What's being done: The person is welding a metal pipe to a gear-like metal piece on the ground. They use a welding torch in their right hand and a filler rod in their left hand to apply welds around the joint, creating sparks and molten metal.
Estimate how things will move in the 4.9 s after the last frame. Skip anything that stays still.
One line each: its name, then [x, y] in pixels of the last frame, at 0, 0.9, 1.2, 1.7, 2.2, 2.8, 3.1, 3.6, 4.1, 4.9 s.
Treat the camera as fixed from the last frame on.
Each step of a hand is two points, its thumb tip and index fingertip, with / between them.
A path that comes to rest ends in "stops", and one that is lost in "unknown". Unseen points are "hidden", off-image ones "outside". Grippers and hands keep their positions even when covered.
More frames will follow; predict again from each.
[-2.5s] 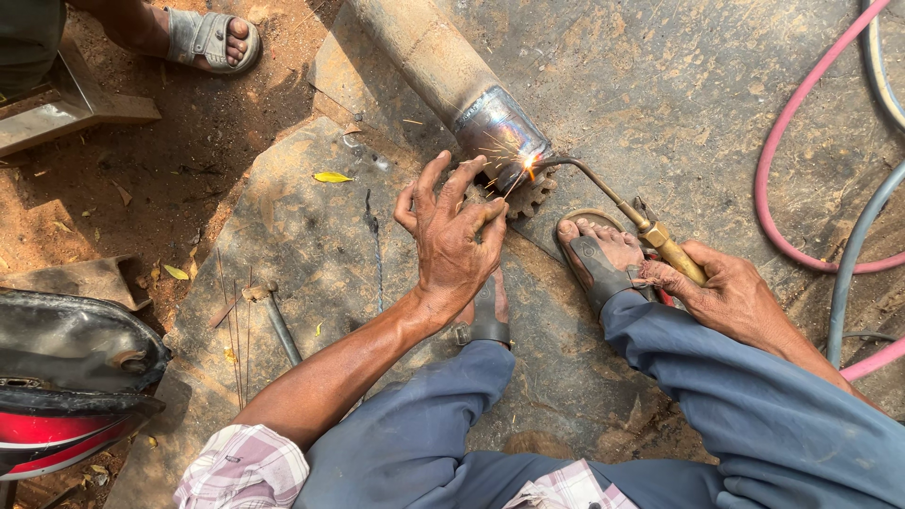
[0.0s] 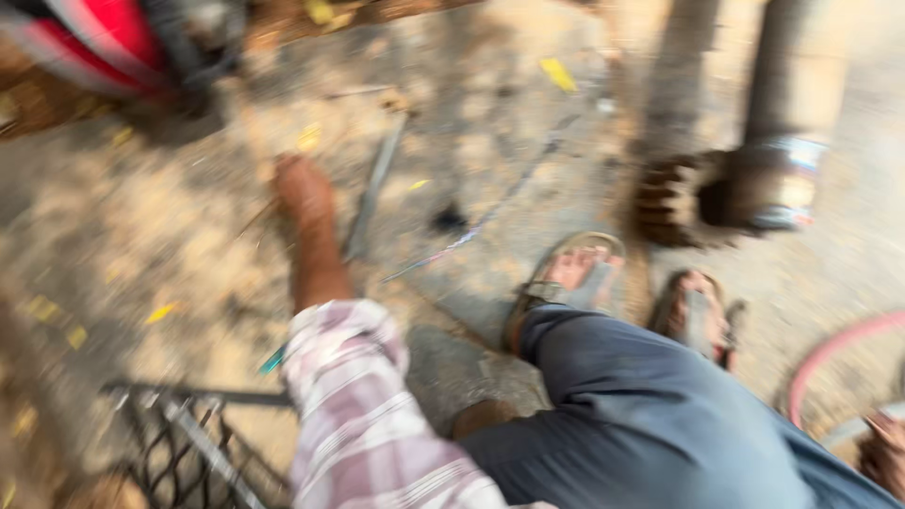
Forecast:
brass welding torch: hidden [859, 379] [845, 369] [773, 355] [758, 357] [755, 356] [748, 352] [761, 353] [781, 350] [770, 346]
long filler rod: [257, 218] [360, 204] [503, 185] [642, 192] [621, 195] [620, 199] [618, 196] [618, 196] [626, 200] [610, 250]
left hand: [308, 139]/[295, 133] [232, 264]/[249, 204] [543, 244]/[548, 229] [649, 198]/[640, 176] [642, 206]/[629, 189] [655, 212]/[638, 198] [654, 210]/[637, 197] [653, 209]/[639, 196] [667, 218]/[657, 204] [691, 253]/[680, 240]
right hand: [886, 419]/[870, 416] [822, 411]/[808, 399] [819, 397]/[796, 391] [757, 378]/[745, 380] [745, 382]/[734, 371] [743, 380]/[733, 367] [737, 379]/[726, 368] [749, 378]/[736, 371] [766, 374]/[750, 388] [755, 371]/[742, 382]

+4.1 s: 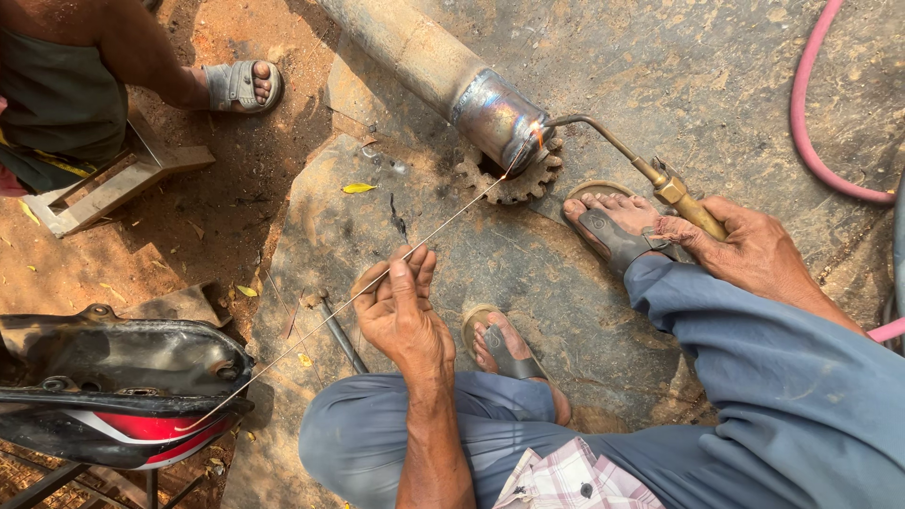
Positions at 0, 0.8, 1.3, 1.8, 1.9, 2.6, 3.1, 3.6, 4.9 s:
long filler rod: [348, 303] [377, 333] [380, 333] [380, 333] [381, 332] stops
left hand: [398, 267]/[388, 263] [452, 255]/[441, 252] [451, 253]/[442, 251] stops

